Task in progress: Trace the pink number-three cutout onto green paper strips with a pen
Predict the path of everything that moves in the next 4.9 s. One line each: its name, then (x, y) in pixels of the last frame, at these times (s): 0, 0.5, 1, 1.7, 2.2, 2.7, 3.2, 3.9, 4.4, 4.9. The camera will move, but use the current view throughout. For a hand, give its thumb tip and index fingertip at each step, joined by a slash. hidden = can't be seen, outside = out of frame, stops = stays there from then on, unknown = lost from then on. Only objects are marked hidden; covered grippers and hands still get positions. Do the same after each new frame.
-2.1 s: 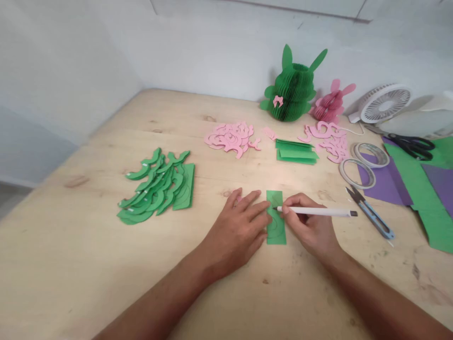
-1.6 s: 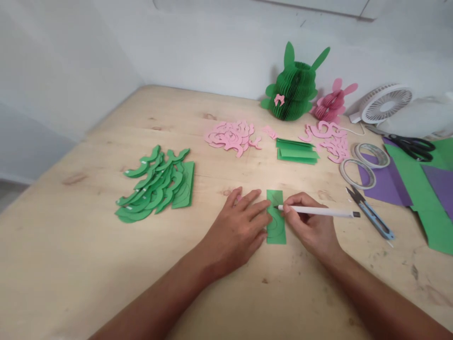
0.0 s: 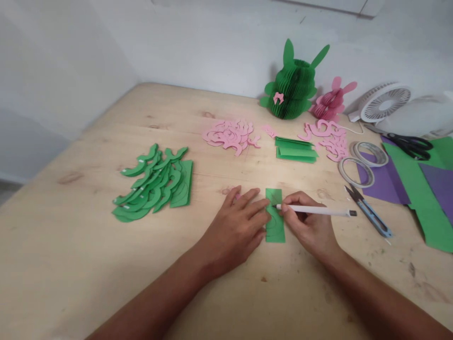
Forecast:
white pen: (316, 210) (316, 210) (317, 210) (321, 203) (331, 219) (332, 221) (331, 219) (328, 220) stops
right hand: (283, 206)/(283, 211) (284, 206)/(284, 210) (285, 204)/(284, 208) (288, 201)/(290, 204) (294, 215)/(293, 211) (296, 217)/(298, 219) (297, 217)/(298, 221) (293, 218)/(296, 223) stops

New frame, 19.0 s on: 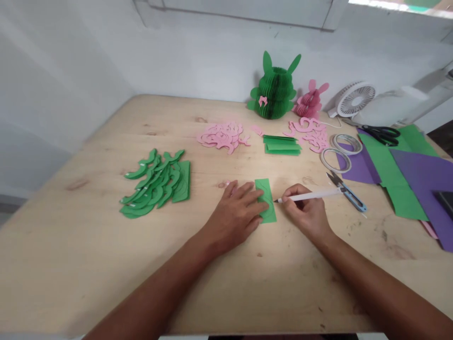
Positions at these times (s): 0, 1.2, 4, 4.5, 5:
white pen: (309, 195) (314, 202) (305, 198) (302, 202) (307, 203)
left hand: (259, 217)/(268, 210) (244, 195)/(252, 192) unknown
right hand: (283, 198)/(284, 202) (292, 191)/(283, 185) (290, 196)/(283, 190) stops

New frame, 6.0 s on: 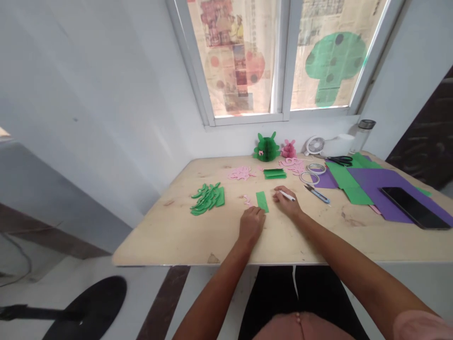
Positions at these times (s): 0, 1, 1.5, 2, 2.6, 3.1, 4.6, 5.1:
white pen: (287, 195) (287, 197) (287, 197) (287, 197) (286, 197) (286, 198) (286, 197) (296, 192)
green paper strip: (262, 201) (262, 198) (262, 198) (232, 194) (230, 196) (231, 194) stops
green paper strip: hidden hidden hidden hidden hidden hidden (273, 175) (280, 186)
left hand: (267, 219)/(265, 210) (258, 211)/(259, 216) (258, 210)/(259, 215) (229, 201)/(229, 206) (231, 207)/(233, 205) (231, 206)/(233, 204) (269, 179)/(266, 174) (273, 190)/(275, 190)
right hand: (277, 194)/(274, 192) (277, 193)/(274, 191) (277, 193)/(274, 191) (278, 193)/(274, 191) (278, 194)/(274, 192) (277, 195)/(273, 192) (278, 190)/(275, 189) (287, 183)/(286, 182)

